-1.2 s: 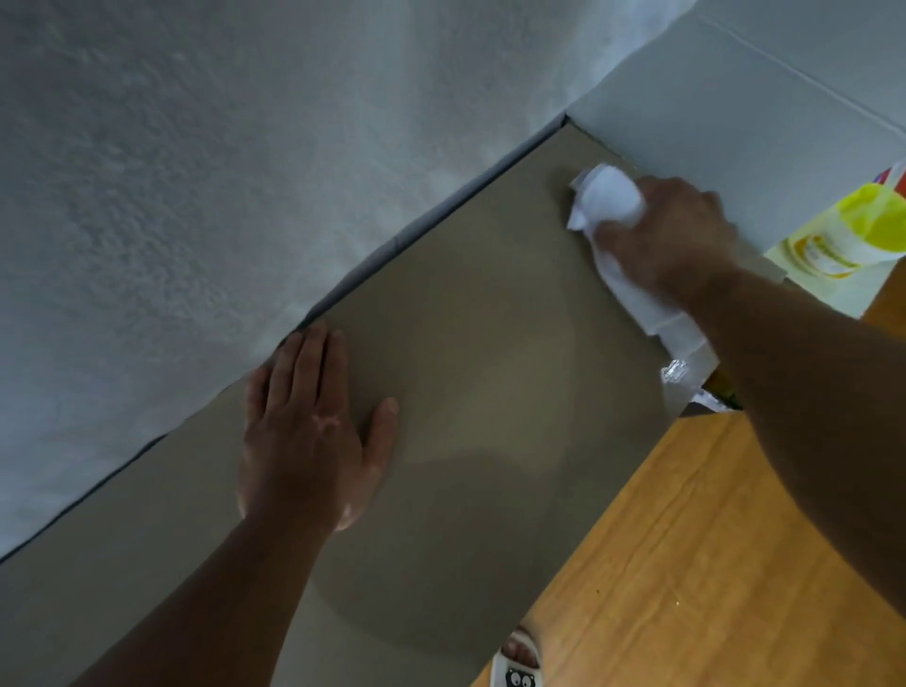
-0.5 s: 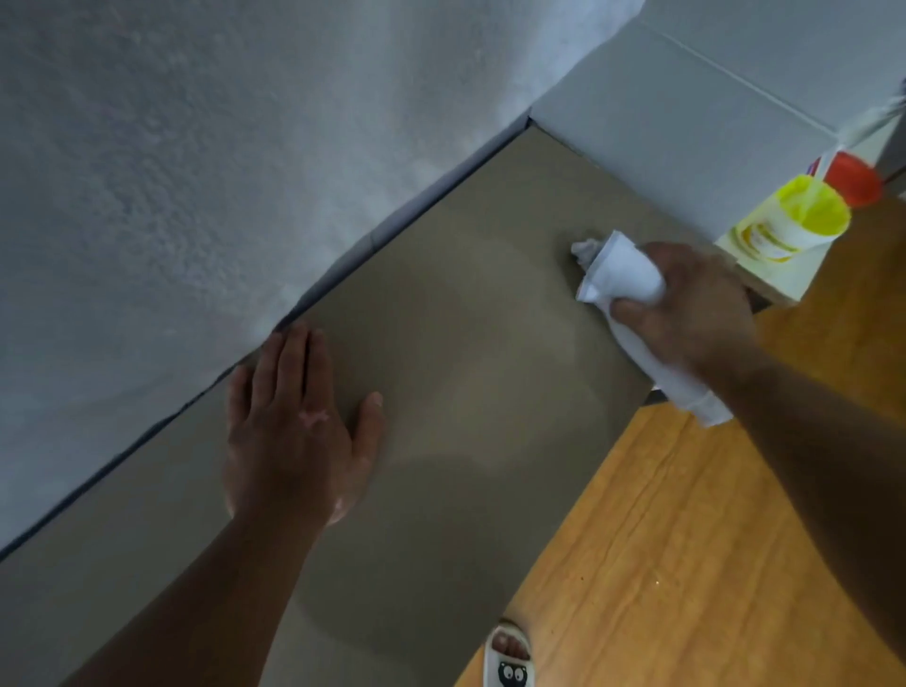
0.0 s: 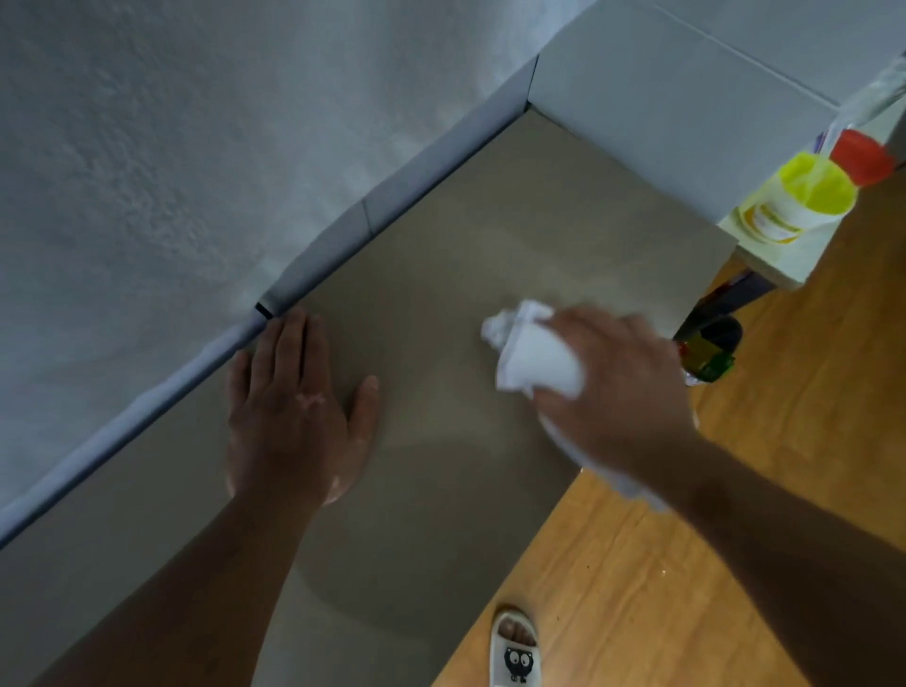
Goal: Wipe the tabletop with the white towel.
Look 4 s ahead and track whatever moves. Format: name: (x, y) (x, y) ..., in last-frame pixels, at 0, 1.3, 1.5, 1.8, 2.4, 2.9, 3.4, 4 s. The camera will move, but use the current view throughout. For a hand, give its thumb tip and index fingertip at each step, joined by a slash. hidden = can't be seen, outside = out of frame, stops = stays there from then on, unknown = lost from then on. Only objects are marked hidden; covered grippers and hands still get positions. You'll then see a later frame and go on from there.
white towel: (563, 390) (526, 394) (472, 506) outside hidden hidden hidden hidden
left hand: (363, 377)/(299, 325) (294, 527)/(277, 453) (263, 608)/(251, 527) outside unknown
right hand: (535, 393)/(543, 326) (487, 369)/(517, 334) (425, 505)/(458, 432) outside unknown

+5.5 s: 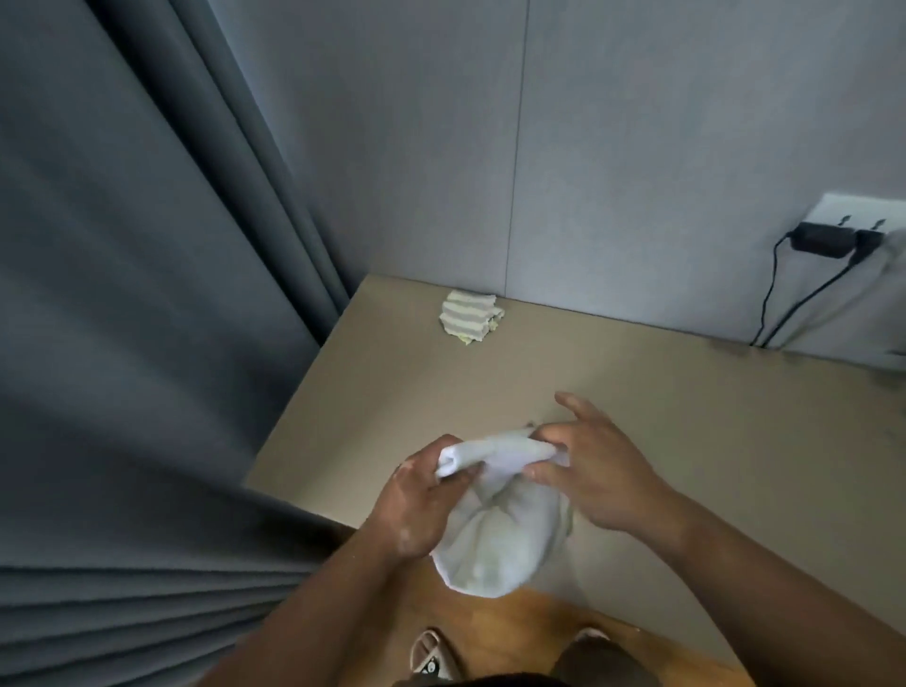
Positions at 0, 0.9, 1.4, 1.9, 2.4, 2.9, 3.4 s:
white towel: (498, 513) (460, 318) (432, 382) (436, 410) (443, 424) (381, 359) (388, 304)
left hand: (471, 460)/(474, 469) (448, 302)/(431, 299) (420, 329)/(408, 321) (385, 443)/(408, 423) (418, 401)/(410, 375) (367, 337)/(356, 322) (373, 291)/(367, 261)
right hand: (520, 470)/(527, 459) (497, 291)/(490, 292) (468, 316)/(465, 318) (465, 445)/(452, 438) (462, 409)/(484, 400) (402, 346)/(423, 342) (410, 319)/(429, 283)

